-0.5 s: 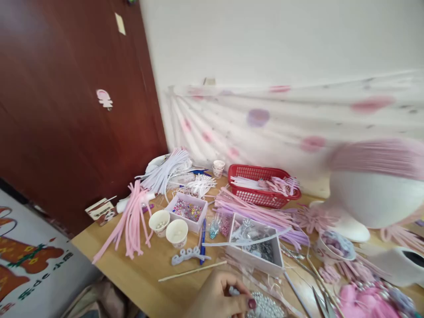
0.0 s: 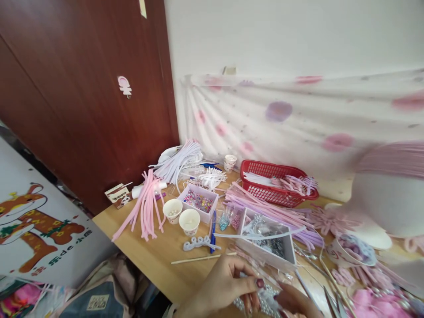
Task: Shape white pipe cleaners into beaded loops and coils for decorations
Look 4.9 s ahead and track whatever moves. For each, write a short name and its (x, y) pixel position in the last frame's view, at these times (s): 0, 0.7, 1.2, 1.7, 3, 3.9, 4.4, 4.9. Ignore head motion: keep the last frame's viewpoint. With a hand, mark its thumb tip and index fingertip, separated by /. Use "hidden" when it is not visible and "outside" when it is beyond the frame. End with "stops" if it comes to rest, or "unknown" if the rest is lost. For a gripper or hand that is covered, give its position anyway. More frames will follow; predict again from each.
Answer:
coiled white pipe cleaner: (266, 286) (259, 283) (273, 298) (269, 313) (226, 249) (243, 261) (258, 278) (263, 285)
straight white pipe cleaner: (261, 237) (261, 237) (261, 237) (261, 237) (258, 250) (272, 265) (272, 272) (283, 280)
left hand: (267, 280)/(260, 289) (249, 276)/(249, 273) (251, 286)/(260, 293) (262, 311)/(269, 310) (226, 248)/(231, 254) (243, 262)/(246, 264) (255, 279)/(258, 292) (259, 280)/(255, 299)

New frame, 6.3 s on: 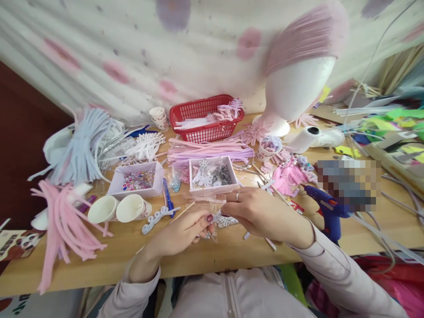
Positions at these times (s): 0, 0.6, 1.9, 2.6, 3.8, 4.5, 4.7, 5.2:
coiled white pipe cleaner: (215, 217) (217, 215) (204, 207) (201, 206) (210, 195) (205, 180) (203, 180) (210, 181)
left hand: (215, 215)/(213, 232) (219, 217)/(214, 234) (189, 206)/(190, 204) (185, 205)/(183, 192) (179, 149)/(185, 162) (190, 160)/(182, 142) (189, 158)/(184, 143) (196, 161)/(195, 151)
right hand: (233, 209)/(231, 219) (238, 209)/(233, 220) (234, 213)/(236, 225) (227, 214)/(226, 226) (226, 212)/(229, 225) (224, 209)/(217, 216) (222, 206)/(216, 215) (228, 199)/(216, 206)

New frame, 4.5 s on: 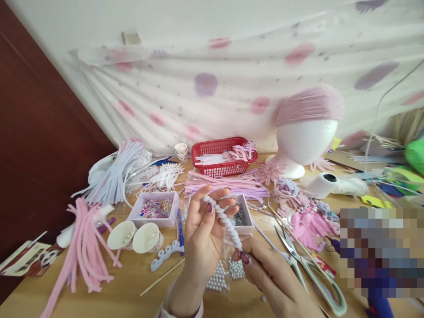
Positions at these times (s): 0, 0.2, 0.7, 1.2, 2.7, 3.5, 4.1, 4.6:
coiled white pipe cleaner: (225, 223) (224, 222) (229, 224) (261, 222) outside (244, 308) (246, 294) (244, 288)
left hand: (214, 203)/(210, 188) (214, 201)/(211, 188) (219, 204)/(218, 195) (255, 204)/(245, 192) (204, 300)/(205, 287) (238, 306)/(228, 277) (244, 291)/(236, 279) (225, 270)/(216, 255)
right hand: (242, 256)/(235, 263) (240, 252)/(233, 262) (246, 246)/(233, 251) (278, 247)/(274, 261) outside outside (256, 303)/(255, 309) (256, 310)/(254, 290)

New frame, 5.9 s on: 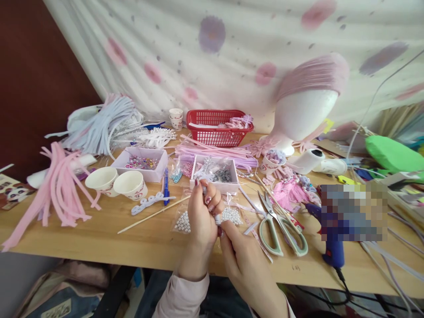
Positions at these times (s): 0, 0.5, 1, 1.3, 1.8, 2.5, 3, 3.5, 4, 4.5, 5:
coiled white pipe cleaner: (215, 214) (214, 213) (216, 213) (216, 214) (215, 213) (216, 215) (217, 214) (218, 215) (232, 213) (235, 220) (236, 233)
left hand: (201, 176)/(207, 185) (196, 177)/(202, 185) (199, 177)/(204, 187) (200, 178)/(204, 188) (198, 185)/(204, 185) (202, 183)/(205, 185) (205, 185)/(207, 186) (204, 183)/(208, 185) (225, 199)/(231, 199) (231, 213)/(229, 196) (224, 211)/(225, 204)
right hand: (225, 234)/(221, 246) (227, 233)/(223, 243) (229, 235)/(220, 243) (227, 233)/(219, 241) (225, 235)/(219, 244) (228, 234)/(223, 244) (229, 236)/(221, 243) (228, 231)/(223, 240) (234, 229)/(227, 226) (239, 236)/(234, 248) (233, 255)/(228, 223)

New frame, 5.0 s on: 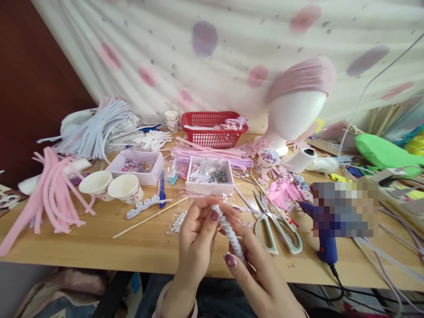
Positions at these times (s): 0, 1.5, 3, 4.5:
coiled white pipe cleaner: (229, 233) (235, 233) (213, 238) (225, 231)
left hand: (217, 212)/(218, 204) (230, 215)/(233, 215) (186, 189)/(198, 212) (226, 220)/(224, 250)
right hand: (227, 255)/(222, 224) (231, 243)/(231, 209) (222, 251)/(217, 262) (241, 220)/(230, 228)

